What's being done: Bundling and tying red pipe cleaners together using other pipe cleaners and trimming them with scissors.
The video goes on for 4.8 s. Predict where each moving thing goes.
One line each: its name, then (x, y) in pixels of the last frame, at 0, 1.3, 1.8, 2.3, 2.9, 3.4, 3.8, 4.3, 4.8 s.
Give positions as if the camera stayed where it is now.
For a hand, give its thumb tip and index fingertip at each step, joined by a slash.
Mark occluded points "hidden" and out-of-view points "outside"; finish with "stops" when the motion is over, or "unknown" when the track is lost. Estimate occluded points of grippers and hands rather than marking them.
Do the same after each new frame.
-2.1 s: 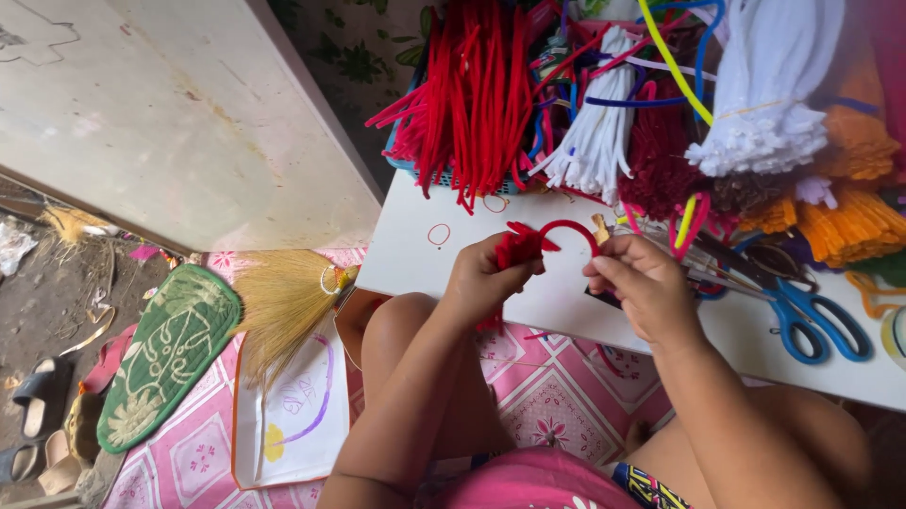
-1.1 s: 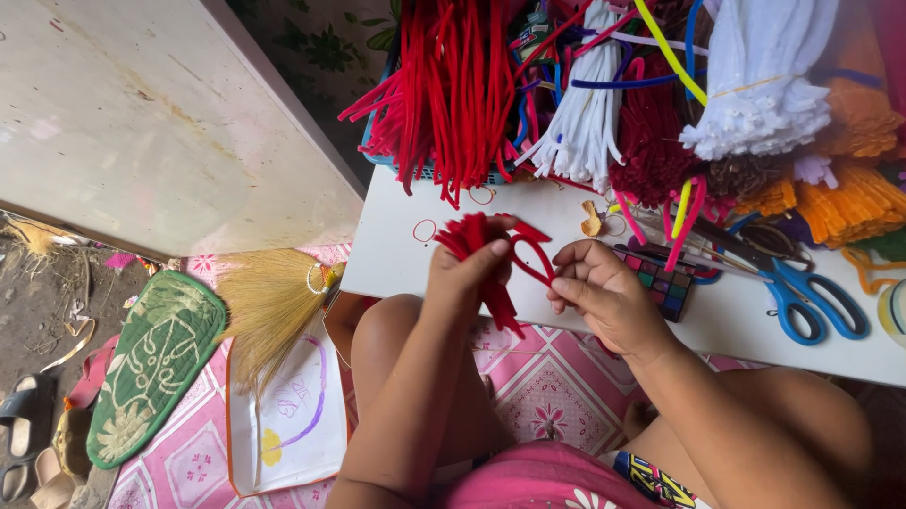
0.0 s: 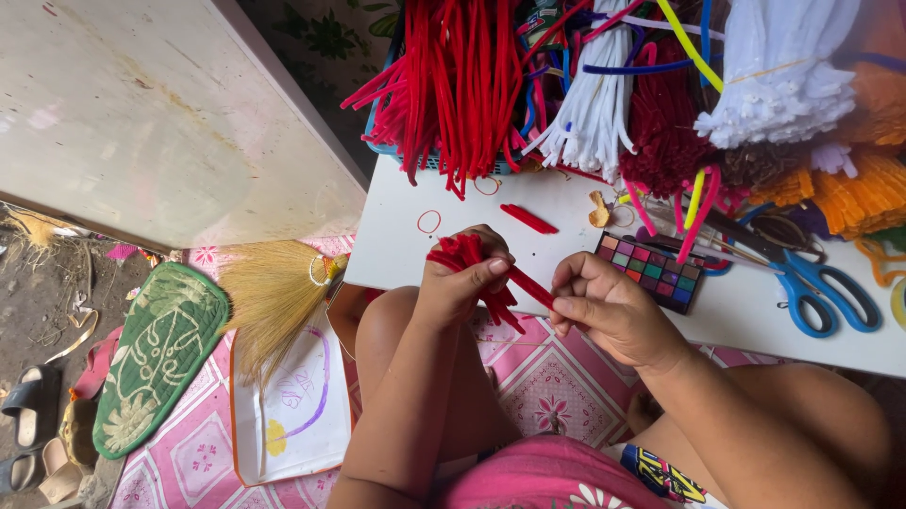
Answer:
bundle of short red pipe cleaners: (480, 277) (499, 276) (494, 266) (531, 286) (453, 241) (450, 237) stops
short bent red pipe cleaner: (531, 287) (545, 262) (568, 236) (558, 248) (558, 248) (558, 248) (558, 248) (551, 231) (552, 244)
short straight red pipe cleaner: hidden hidden hidden hidden (590, 233) (553, 248) (530, 261) stops
left hand: (503, 264)/(499, 258) (532, 256)/(530, 259) (510, 228)/(517, 230) (559, 281)/(563, 263) (491, 243)/(494, 235) (473, 249)/(475, 211) (459, 233)/(465, 219) (496, 235)/(499, 229) (537, 245)/(530, 253)
right hand: (560, 304)/(553, 280) (558, 278)/(556, 286) (581, 245)/(582, 229) (572, 260)/(569, 257) (649, 225)/(652, 228) (607, 241)/(602, 237) (579, 281)/(568, 277) (562, 246)/(565, 239) (569, 256)/(566, 256)

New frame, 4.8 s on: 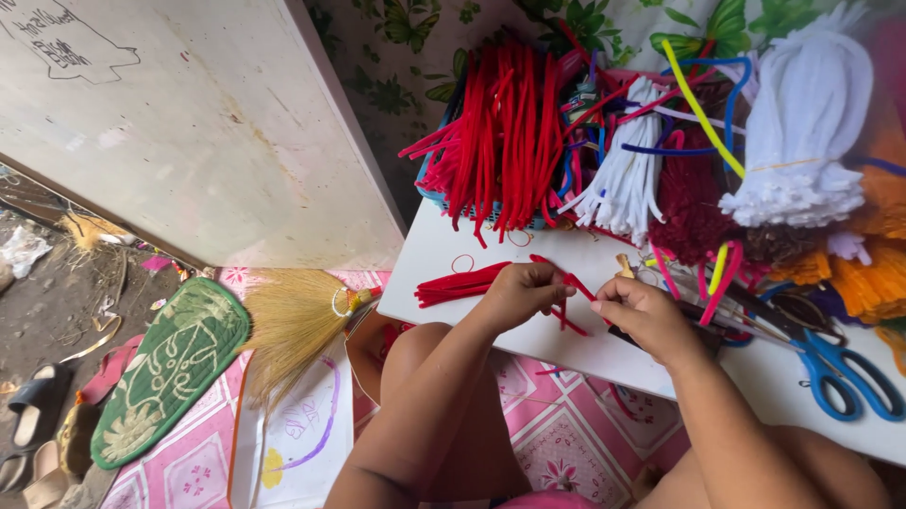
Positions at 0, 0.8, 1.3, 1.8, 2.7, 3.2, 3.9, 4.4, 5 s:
long red pipe cleaner: hidden hidden (508, 134) (519, 150) (542, 385) (550, 376) (579, 230) (546, 243) (571, 244)
left hand: (567, 292)/(560, 299) (531, 224)/(535, 214) (528, 165)/(527, 161) (527, 173)/(535, 174) (456, 391)/(461, 386) (440, 379)/(454, 370) (464, 328)/(469, 299) (572, 321)/(565, 322) (583, 339)/(575, 341)
right hand: (597, 307)/(593, 306) (598, 282)/(598, 282) (591, 270)/(591, 263) (603, 277)/(601, 265) (639, 394)/(618, 381) (663, 388)/(652, 379) (689, 319)/(682, 305) (598, 321)/(592, 325) (587, 344)/(585, 346)

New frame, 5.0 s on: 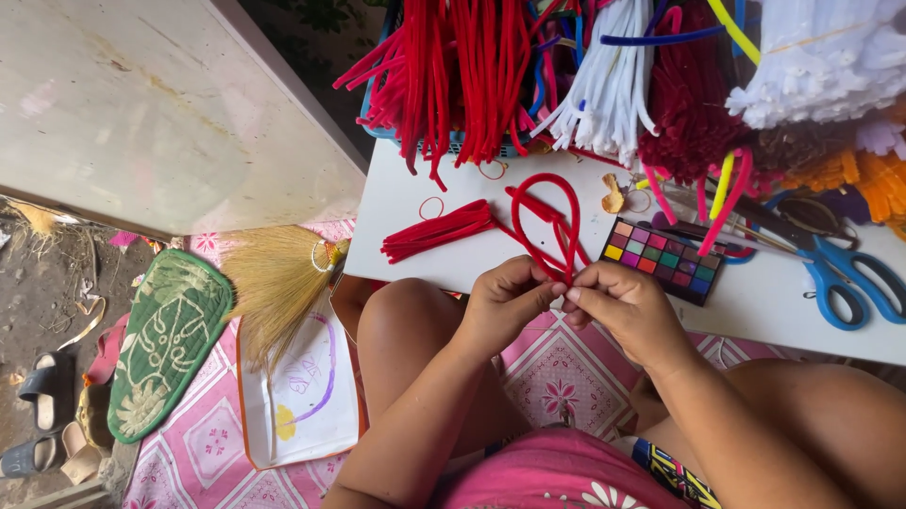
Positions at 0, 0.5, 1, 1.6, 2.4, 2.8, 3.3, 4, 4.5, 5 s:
long red pipe cleaner: (542, 181) (490, 232) (512, 301) (505, 317) (500, 257) (544, 291) (565, 285) (552, 258) (547, 247) (544, 246)
left hand: (564, 289)/(555, 292) (558, 293)/(554, 288) (491, 293)/(498, 279) (440, 265)/(458, 270) (496, 251)/(500, 246) (537, 276)/(539, 265) (561, 288)/(558, 290) (549, 242)/(548, 249) (557, 212)/(551, 220) (562, 240)/(554, 258)
right hand: (570, 291)/(567, 293) (570, 303)/(568, 329) (574, 343)/(573, 368) (569, 358)/(570, 380) (536, 285)/(525, 281) (567, 299)/(564, 303) (586, 293)/(580, 298) (582, 253)/(573, 255) (552, 240)/(542, 263) (550, 272)/(551, 280)

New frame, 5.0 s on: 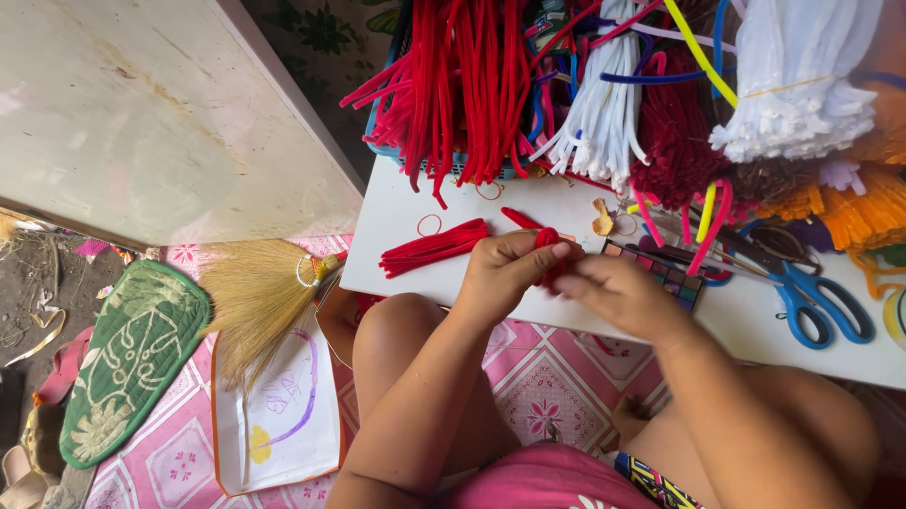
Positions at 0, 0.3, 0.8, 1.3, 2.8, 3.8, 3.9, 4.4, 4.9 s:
long red pipe cleaner: (552, 259) (564, 295) (532, 256) (555, 275) (569, 287) (549, 266) (534, 258) (504, 247) (492, 241)
left hand: (572, 252)/(563, 270) (587, 295)/(579, 304) (538, 249)/(532, 264) (578, 272)/(558, 295) (573, 288)/(570, 297) (578, 267)/(586, 283) (561, 258)/(577, 268) (527, 249)/(551, 257) (510, 238)/(540, 243)
right hand: (555, 284)/(555, 292) (580, 278)/(571, 272) (563, 246)/(567, 246) (599, 244)/(580, 237) (579, 266)/(572, 261) (563, 237)/(559, 235) (553, 188)/(545, 191) (489, 142)/(480, 138) (822, 246)/(775, 256)

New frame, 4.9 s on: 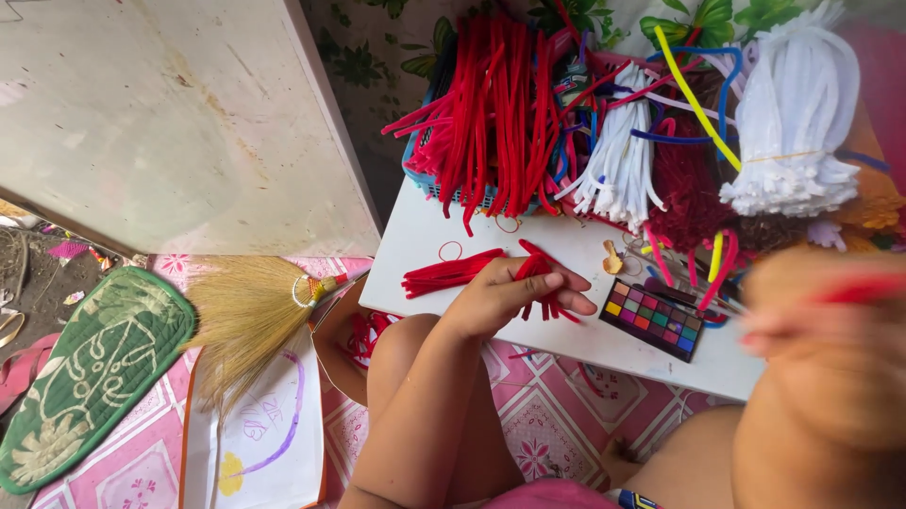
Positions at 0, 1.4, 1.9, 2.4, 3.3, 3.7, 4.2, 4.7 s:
long red pipe cleaner: (537, 280) (578, 306) (615, 334) (608, 329) (552, 277) (587, 320) (592, 330) (616, 401)
long red pipe cleaner: (861, 291) (653, 306) (669, 313) (620, 330) (687, 326) (607, 360) (607, 360) (715, 322)
left hand: (557, 279)/(581, 287) (582, 322)/(601, 307) (604, 350)/(628, 316) (606, 340)/(631, 308) (556, 285)/(567, 253) (579, 331)/(579, 316) (585, 338)/(575, 332) (629, 392)/(666, 391)
right hand: (838, 312)/(796, 318) (592, 327)/(591, 322) (625, 356)/(632, 350) (615, 338)/(624, 334) (833, 379)/(818, 353) (610, 289)/(595, 278) (607, 295)/(590, 311) (881, 213)/(870, 194)

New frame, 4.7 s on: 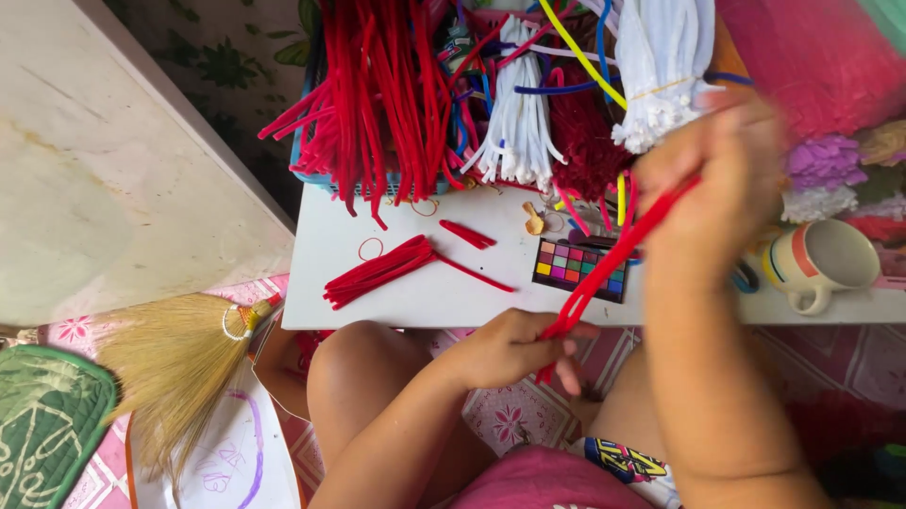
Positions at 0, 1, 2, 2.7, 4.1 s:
long red pipe cleaner: (551, 361) (541, 360) (527, 354) (530, 342) (542, 291)
long red pipe cleaner: (616, 262) (589, 322) (623, 285) (571, 316) (502, 255)
left hand: (560, 349)/(594, 337) (567, 340)/(568, 350) (556, 332)/(558, 339) (557, 320)/(549, 329) (525, 279)/(516, 278)
right hand: (727, 123)/(715, 106) (580, 333)/(589, 330) (573, 311)/(571, 311) (590, 295)/(578, 289) (551, 287)/(555, 292)

